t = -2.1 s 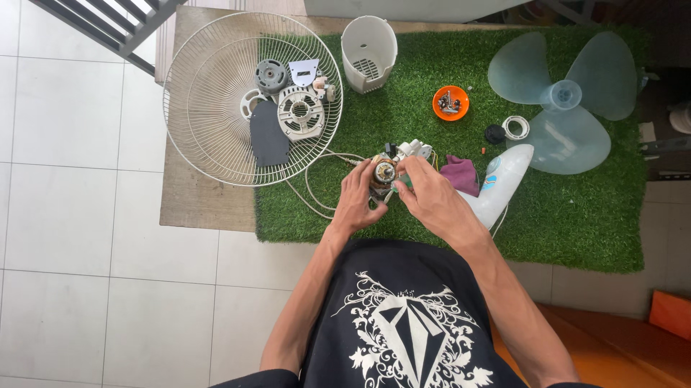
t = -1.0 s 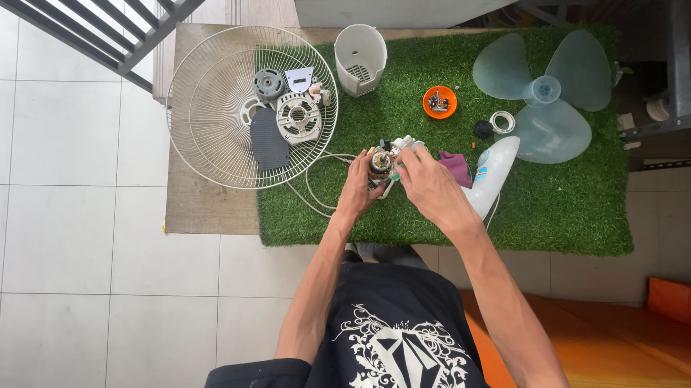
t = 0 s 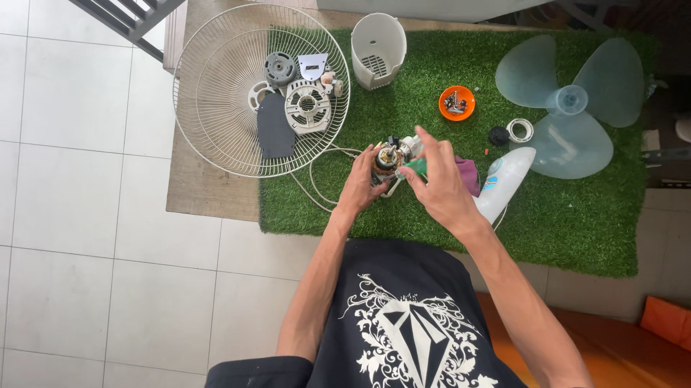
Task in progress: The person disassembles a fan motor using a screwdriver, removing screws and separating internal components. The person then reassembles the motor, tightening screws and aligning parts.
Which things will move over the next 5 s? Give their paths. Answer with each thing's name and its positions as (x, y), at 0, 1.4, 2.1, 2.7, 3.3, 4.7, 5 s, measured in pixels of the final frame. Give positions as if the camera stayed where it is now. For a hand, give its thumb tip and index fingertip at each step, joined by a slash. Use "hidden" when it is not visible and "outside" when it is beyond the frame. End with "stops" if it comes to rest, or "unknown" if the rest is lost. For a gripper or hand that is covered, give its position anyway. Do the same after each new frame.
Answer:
green-handled screwdriver: (410, 169) (413, 165) (415, 166) (415, 166) (417, 164) (418, 169) (424, 165)
left hand: (388, 184)/(378, 148) (391, 186)/(381, 171) stops
right hand: (404, 173)/(419, 132) (417, 165)/(413, 129) (412, 171)/(410, 146) (420, 170)/(418, 133) (410, 171)/(416, 139) (419, 168)/(430, 154) (430, 164)/(434, 138)

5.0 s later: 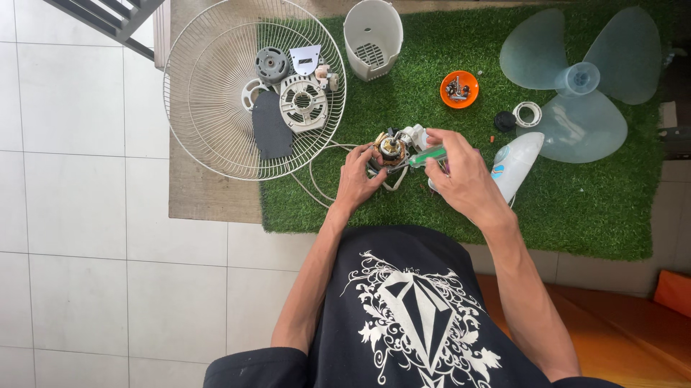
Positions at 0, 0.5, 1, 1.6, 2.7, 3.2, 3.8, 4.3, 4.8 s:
green-handled screwdriver: (419, 158) (416, 159) (417, 155) (414, 158) (418, 156) hidden hidden hidden (456, 181)
right hand: (425, 157)/(428, 129) (417, 160)/(421, 130) (418, 160)/(421, 127) (420, 153)/(417, 131) (431, 152)/(438, 116) (391, 175)/(400, 170) (399, 174)/(396, 165) (393, 175)/(397, 171) (397, 176)/(398, 172)

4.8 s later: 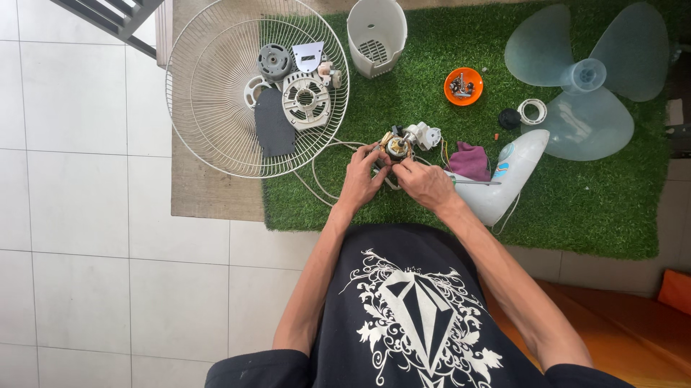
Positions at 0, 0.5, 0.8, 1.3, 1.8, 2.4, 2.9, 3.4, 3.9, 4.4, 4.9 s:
green-handled screwdriver: (459, 180) (457, 209) (457, 209) (457, 209) (457, 206) (460, 183) (464, 161) (437, 164) (439, 160) (429, 148) (434, 151)
left hand: (387, 171)/(385, 161) (387, 170)/(385, 161) (387, 168)/(386, 162) (386, 170)/(387, 163) (387, 169)/(388, 163) (388, 170)/(390, 162) (388, 174)/(395, 171) stops
right hand: (399, 175)/(400, 171) (392, 175)/(405, 172) (398, 174)/(406, 175) (394, 175)/(402, 172) (399, 176)/(403, 169) (400, 176)/(402, 170) (448, 145)/(448, 158) (480, 127)/(464, 150) (486, 127)/(469, 148) (443, 116)/(457, 122) (442, 137)/(448, 131)

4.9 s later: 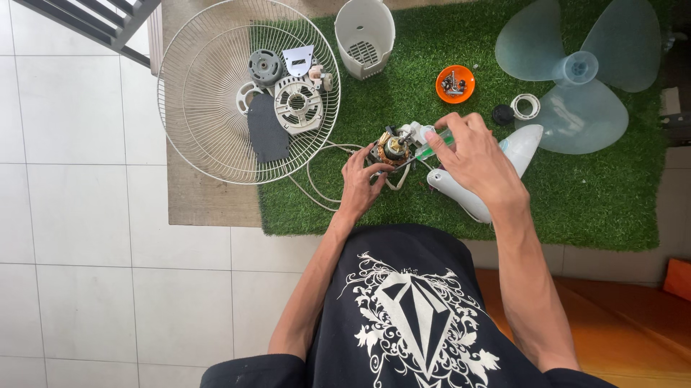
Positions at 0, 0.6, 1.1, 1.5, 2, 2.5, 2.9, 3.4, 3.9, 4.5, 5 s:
green-handled screwdriver: (426, 151) (426, 151) (423, 144) (424, 145) (423, 149) (418, 144) (419, 141) (414, 143) (413, 136) stops
right hand: (434, 137)/(440, 131) (434, 137)/(450, 135) (427, 135)/(435, 125) (429, 137)/(430, 116) (426, 138)/(430, 122) (419, 141)/(423, 119) (422, 136)/(424, 118) (422, 137)/(420, 111) (424, 134)/(422, 104) (420, 130)/(424, 96) (416, 133)/(417, 110)

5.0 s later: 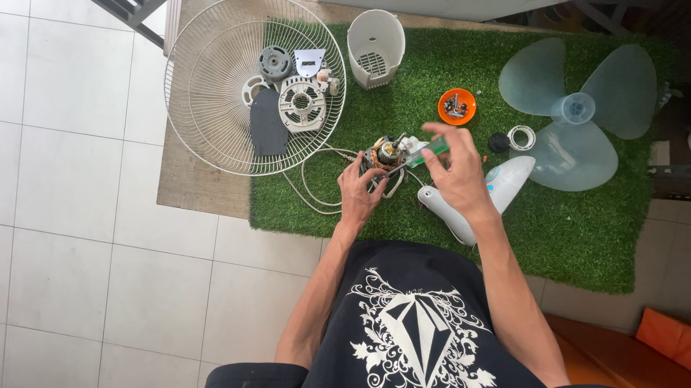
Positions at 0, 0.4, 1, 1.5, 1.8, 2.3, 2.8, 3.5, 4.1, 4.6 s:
right hand: (424, 153)/(428, 131) (423, 151)/(425, 118) (416, 152)/(420, 120) (414, 153)/(421, 126) (413, 149)/(420, 123) (421, 150)/(422, 118) (421, 148)/(421, 116) (417, 146)/(420, 120) (421, 143)/(424, 108) (423, 145)/(430, 114)

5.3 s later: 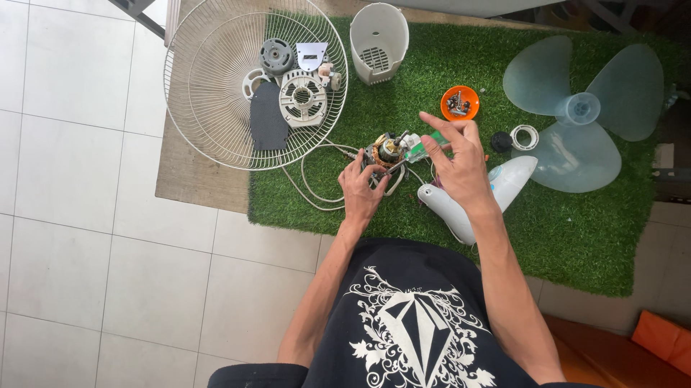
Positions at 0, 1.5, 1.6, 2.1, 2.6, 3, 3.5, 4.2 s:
fan motor assembly with copper coils: (384, 152) (384, 152) (384, 153) (385, 154) (385, 155) (384, 154) (384, 155) (367, 128)
left hand: (388, 178)/(381, 171) (382, 179)/(359, 152) (383, 180)/(358, 151) (384, 182)/(361, 152) (382, 184)/(363, 151) (387, 195)/(387, 185) (380, 177)/(386, 178) (359, 151)/(349, 150)
right hand: (423, 142)/(427, 112) (389, 183)/(391, 168) (386, 180)/(391, 170) (388, 176)/(394, 171) (388, 176)/(395, 174) (388, 176)/(394, 173) (384, 177)/(392, 172) (395, 165)/(402, 165)

